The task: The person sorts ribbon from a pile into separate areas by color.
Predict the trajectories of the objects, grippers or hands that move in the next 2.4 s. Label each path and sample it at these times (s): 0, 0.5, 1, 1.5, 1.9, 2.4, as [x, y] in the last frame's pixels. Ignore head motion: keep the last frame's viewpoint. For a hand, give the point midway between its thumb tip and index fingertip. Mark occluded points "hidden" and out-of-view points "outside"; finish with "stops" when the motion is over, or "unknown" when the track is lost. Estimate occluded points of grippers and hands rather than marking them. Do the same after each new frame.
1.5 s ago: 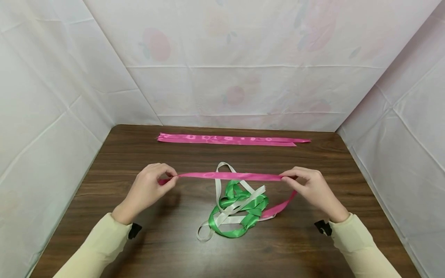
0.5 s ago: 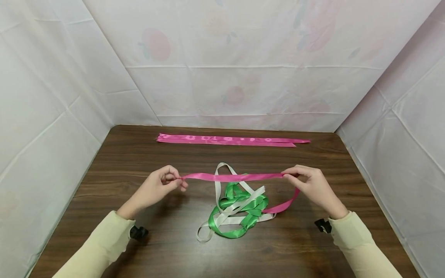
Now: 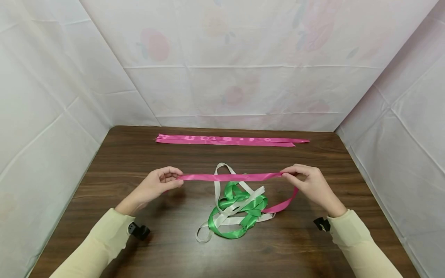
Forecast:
pink satin ribbon: [243, 178] [242, 176] [241, 172] [238, 165] [234, 162] [230, 155]
left hand: [176, 181] [179, 180] [177, 175] [166, 166] [157, 159] [147, 148]
right hand: [277, 176] [276, 176] [276, 172] [282, 165] [286, 163] [297, 158]

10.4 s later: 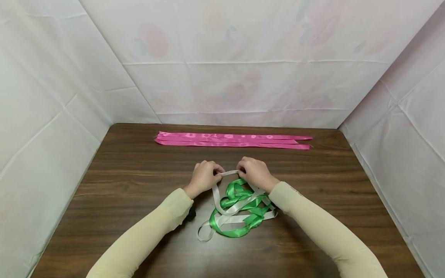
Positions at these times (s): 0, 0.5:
right hand: [232, 173] [243, 174]

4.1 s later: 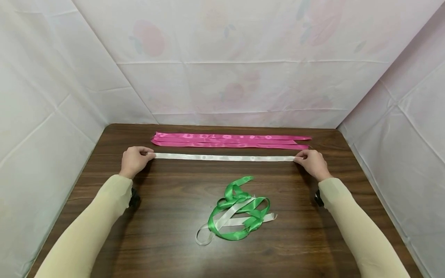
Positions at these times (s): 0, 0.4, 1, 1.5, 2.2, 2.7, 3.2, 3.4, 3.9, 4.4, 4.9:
white satin ribbon: [221, 222] [221, 222] [221, 222] [221, 222] [221, 222] [221, 222] [221, 222] [221, 222] [221, 222] [229, 218] [230, 217]
left hand: [147, 154] [145, 153] [145, 153] [143, 149] [165, 157] [181, 179] [209, 204] [214, 210] [223, 219] stops
right hand: [290, 159] [292, 157] [293, 157] [298, 154] [289, 158] [272, 173] [248, 197] [243, 202] [235, 211] stops

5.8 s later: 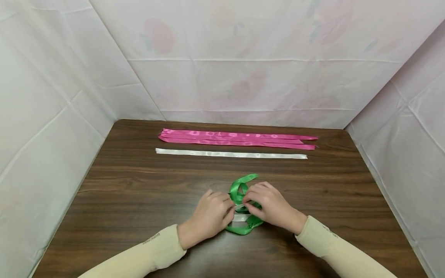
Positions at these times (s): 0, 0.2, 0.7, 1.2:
white satin ribbon: [238, 208] [238, 202] [236, 192] [231, 187]
left hand: [229, 210] [227, 206] [220, 197] [214, 190]
right hand: [238, 206] [243, 202] [253, 192] [268, 183]

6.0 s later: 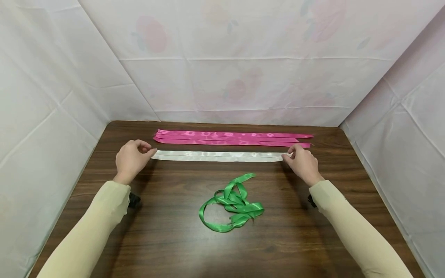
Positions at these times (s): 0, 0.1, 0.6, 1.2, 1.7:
left hand: [145, 150] [148, 150] [162, 154] [185, 173] [203, 175]
right hand: [282, 156] [283, 155] [282, 157] [263, 164] [249, 173]

